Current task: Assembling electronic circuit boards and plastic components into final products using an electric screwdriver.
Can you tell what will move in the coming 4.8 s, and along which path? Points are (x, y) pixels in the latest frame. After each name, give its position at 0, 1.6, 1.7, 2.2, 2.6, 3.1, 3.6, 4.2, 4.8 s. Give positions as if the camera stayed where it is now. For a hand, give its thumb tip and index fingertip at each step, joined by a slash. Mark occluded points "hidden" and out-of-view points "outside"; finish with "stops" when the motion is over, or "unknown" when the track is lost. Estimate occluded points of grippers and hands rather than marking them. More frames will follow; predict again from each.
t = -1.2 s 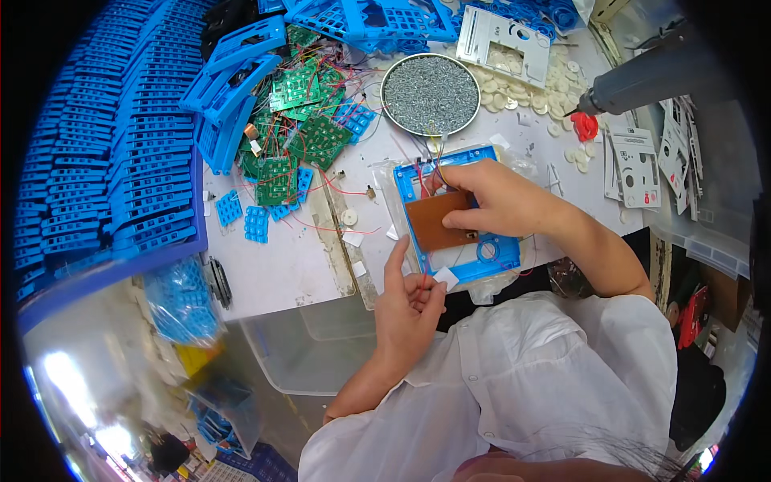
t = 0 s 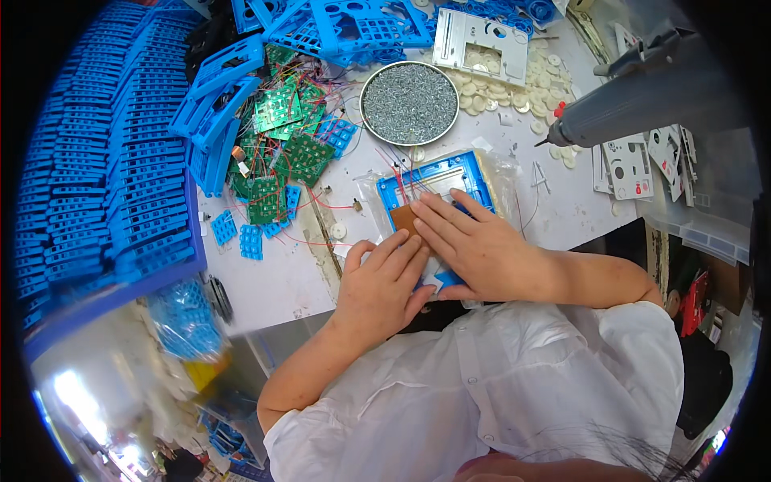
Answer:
grey electric screwdriver: (632, 99) (614, 72) (616, 78) (643, 214) (646, 201) (634, 179) (572, 192) (531, 230) (522, 263)
left hand: (428, 293)/(427, 252) (391, 99)/(381, 102) (396, 111)/(387, 113) (459, 240)/(463, 236) (444, 187)/(443, 176) (399, 83)/(389, 84) (392, 74)/(383, 83) (400, 107)/(396, 109) (422, 260)/(417, 258)
right hand: (439, 293)/(425, 225) (608, 97)/(564, 33) (596, 112)/(547, 51) (579, 303)/(525, 222) (594, 242)/(540, 181) (552, 222)/(520, 176) (471, 270)/(449, 223) (434, 293)/(421, 262) (417, 299)/(425, 279)

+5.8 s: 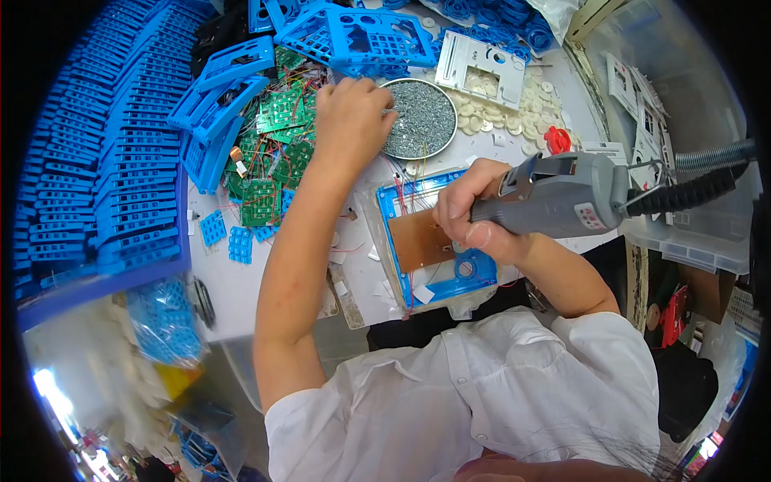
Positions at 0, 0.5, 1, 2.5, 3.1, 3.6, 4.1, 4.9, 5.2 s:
grey electric screwdriver: (554, 202) (547, 208) (588, 209) (626, 222) (555, 200) (524, 207) (588, 220) (512, 190) (479, 210)
left hand: (394, 122)/(390, 113) (403, 101)/(392, 101) (434, 241)/(438, 229) (454, 237)/(449, 233) (393, 117)/(390, 113) (408, 199)/(392, 199) (424, 262)/(425, 257) (412, 271)/(403, 262) (412, 270)/(405, 261)
right hand: (464, 237)/(460, 206) (453, 234)/(453, 208) (515, 248)/(488, 210) (592, 252)/(546, 205) (473, 227)/(465, 198) (434, 237)/(448, 223) (502, 293)/(473, 245) (407, 239)/(408, 210) (382, 257)/(396, 235)

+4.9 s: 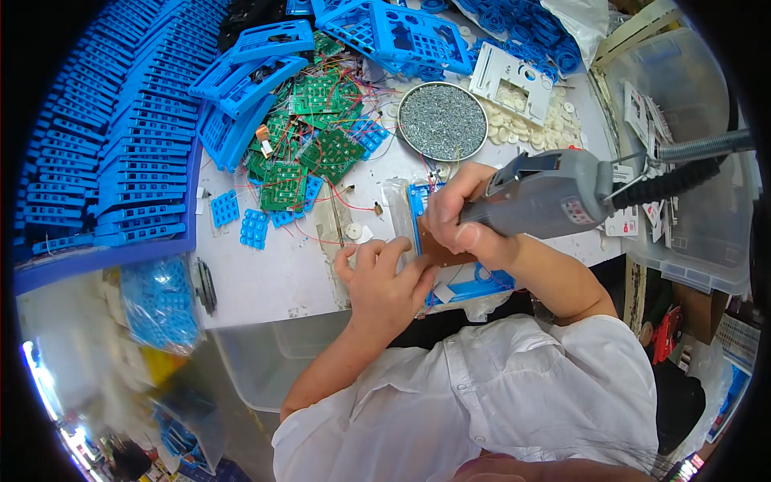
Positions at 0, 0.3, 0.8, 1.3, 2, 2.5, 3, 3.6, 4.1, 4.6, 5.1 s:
grey electric screwdriver: (540, 200) (507, 216) (632, 131) (635, 118) stops
small white-backed tape piece: (443, 293) (443, 293) (443, 293) (437, 287) (429, 279) (441, 269) (444, 266) (451, 268) (450, 268) (450, 269) (456, 272)
left hand: (431, 271)/(424, 261) (430, 270)/(425, 261) (400, 272)/(401, 252) (438, 293)/(436, 281) (428, 290)/(421, 281) (430, 288)/(428, 273) (430, 286)/(430, 273) (428, 285)/(433, 277) (430, 284)/(431, 280) (432, 283)/(432, 280) (440, 279)/(442, 275)
right hand: (453, 235)/(449, 208) (419, 253)/(432, 232) (578, 159)/(547, 91) (515, 284)/(529, 236) (444, 287)/(441, 276) (455, 262)/(461, 258) (456, 263)/(462, 257) (461, 265)/(465, 260) (459, 264)/(464, 259) (460, 260)/(464, 256) (466, 281)/(459, 267)

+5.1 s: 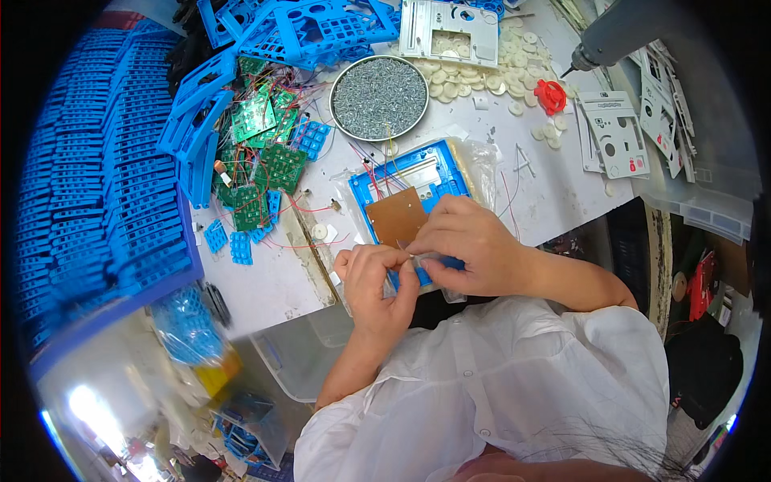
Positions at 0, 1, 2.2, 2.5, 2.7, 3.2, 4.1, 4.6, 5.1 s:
left hand: (406, 264)/(403, 261) (405, 264)/(405, 262) (410, 259)/(407, 246) (414, 274)/(414, 256) (406, 273)/(409, 259) (408, 265)/(404, 265) (377, 269)/(370, 281) (380, 292)/(382, 299) (365, 260)/(371, 276)
right hand: (432, 263)/(416, 250) (426, 267)/(419, 256) (434, 277)/(426, 270) (442, 279)/(433, 274) (442, 272)/(433, 264) (443, 278)/(434, 266) (434, 297)/(429, 265) (433, 297)/(410, 259) (444, 299)/(404, 262)

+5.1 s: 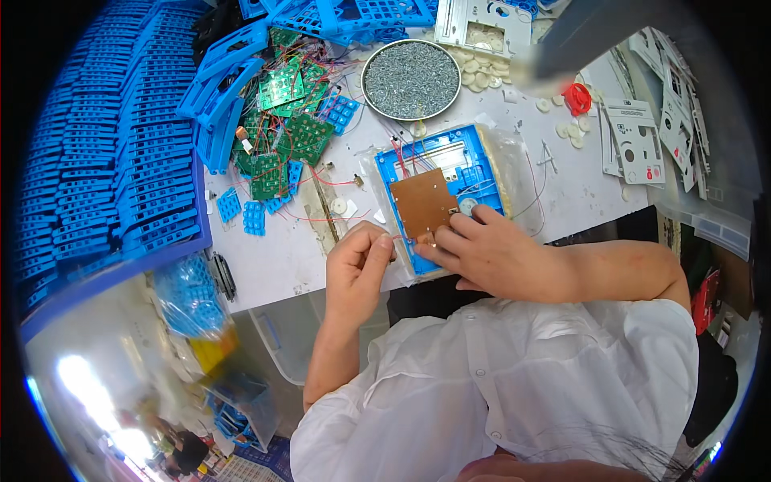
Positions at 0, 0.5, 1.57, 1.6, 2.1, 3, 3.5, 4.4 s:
left hand: (384, 238)/(388, 254) (398, 243)/(419, 247) (464, 263)/(469, 253) (464, 263)/(468, 253) (463, 263)/(467, 254) (467, 269)/(496, 240) (470, 268)/(494, 243) (390, 170)/(383, 167)
right hand: (458, 286)/(422, 244) (464, 282)/(455, 247) (512, 254)/(507, 243) (513, 254)/(510, 244) (513, 249)/(514, 245) (512, 242)/(504, 234) (515, 206)/(516, 187) (416, 171)/(434, 163)

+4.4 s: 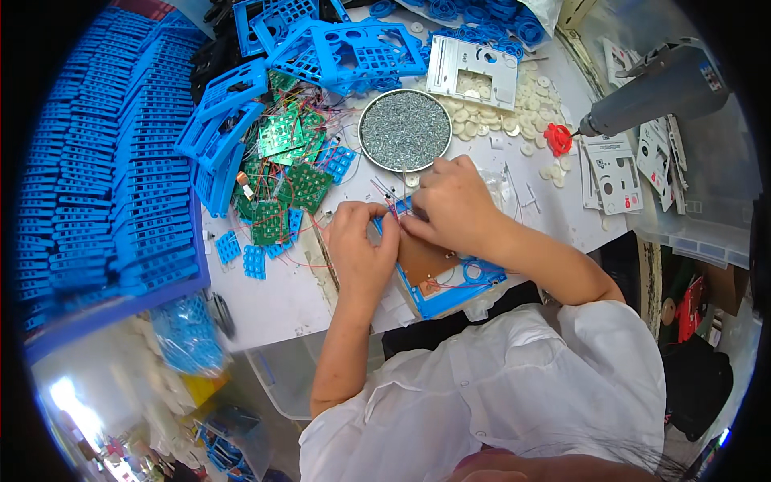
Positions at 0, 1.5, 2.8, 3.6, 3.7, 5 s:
brown circuit board with wires: (423, 249) (423, 249) (431, 261) (435, 270) stops
blue plastic housing: (438, 246) (438, 246) (449, 257) stops
left hand: (387, 218)/(380, 215) (407, 224)/(403, 220) (428, 224)/(429, 217) (433, 236)/(442, 217) (432, 236)/(441, 217) (436, 235)/(437, 232)
right hand: (411, 218)/(428, 210) (422, 225)/(420, 210) (464, 221)/(449, 214) (466, 251)/(464, 245) (466, 250)/(464, 245) (465, 251)/(459, 239)

